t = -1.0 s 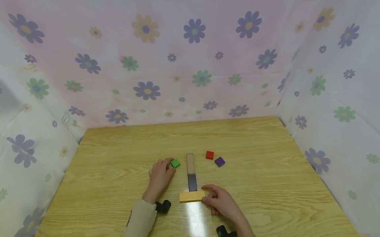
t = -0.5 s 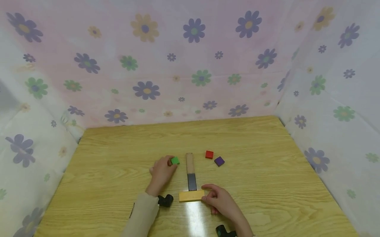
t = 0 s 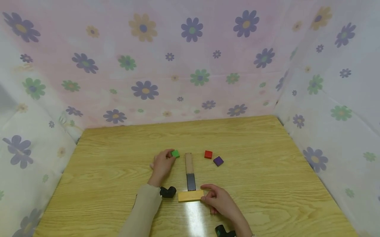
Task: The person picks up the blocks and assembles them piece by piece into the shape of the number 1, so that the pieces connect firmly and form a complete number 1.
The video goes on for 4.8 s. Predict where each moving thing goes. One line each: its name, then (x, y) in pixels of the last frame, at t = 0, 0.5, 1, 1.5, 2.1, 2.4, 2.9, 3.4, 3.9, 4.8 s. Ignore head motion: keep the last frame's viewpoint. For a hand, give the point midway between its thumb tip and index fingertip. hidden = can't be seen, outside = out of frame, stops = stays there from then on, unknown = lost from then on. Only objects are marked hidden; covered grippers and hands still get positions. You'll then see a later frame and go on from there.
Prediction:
green square block: (176, 154) (177, 150) (180, 147) (183, 146) (185, 147) (186, 147) stops
left hand: (178, 153) (178, 148) (180, 146) (182, 145) (184, 146) (186, 146) stops

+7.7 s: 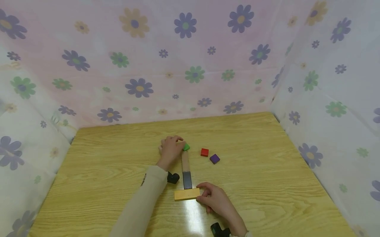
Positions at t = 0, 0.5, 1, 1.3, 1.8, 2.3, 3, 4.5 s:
red square block: (204, 152) (204, 152) (205, 152) (205, 154) (204, 149) (185, 142) (173, 146) (176, 148)
left hand: (188, 141) (204, 149) (209, 151) (208, 154) (208, 151) (189, 144) (177, 147) (179, 149)

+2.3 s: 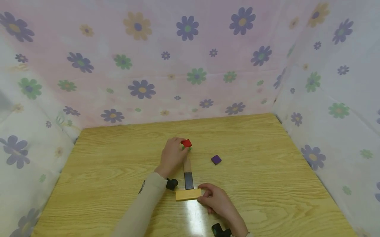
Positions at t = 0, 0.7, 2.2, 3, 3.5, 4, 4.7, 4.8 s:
red square block: (187, 143) (175, 147) (177, 148) (179, 149) stops
left hand: (190, 145) (179, 148) stops

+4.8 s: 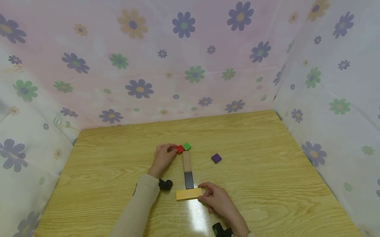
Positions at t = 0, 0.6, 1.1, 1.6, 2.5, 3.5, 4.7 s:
left hand: (181, 148) (181, 148) (180, 148) (179, 147) (199, 144) (220, 156) (224, 162)

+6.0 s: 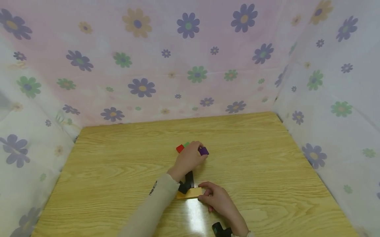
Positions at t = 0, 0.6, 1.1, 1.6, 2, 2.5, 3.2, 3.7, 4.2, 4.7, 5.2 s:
purple square block: (204, 151) (174, 153) (175, 158) (175, 157) (175, 157) (176, 157) (176, 156) stops
left hand: (209, 152) (180, 154) (178, 159) (180, 157) (180, 159) (178, 159) (179, 159) (179, 158) (179, 157) (178, 154) (178, 153)

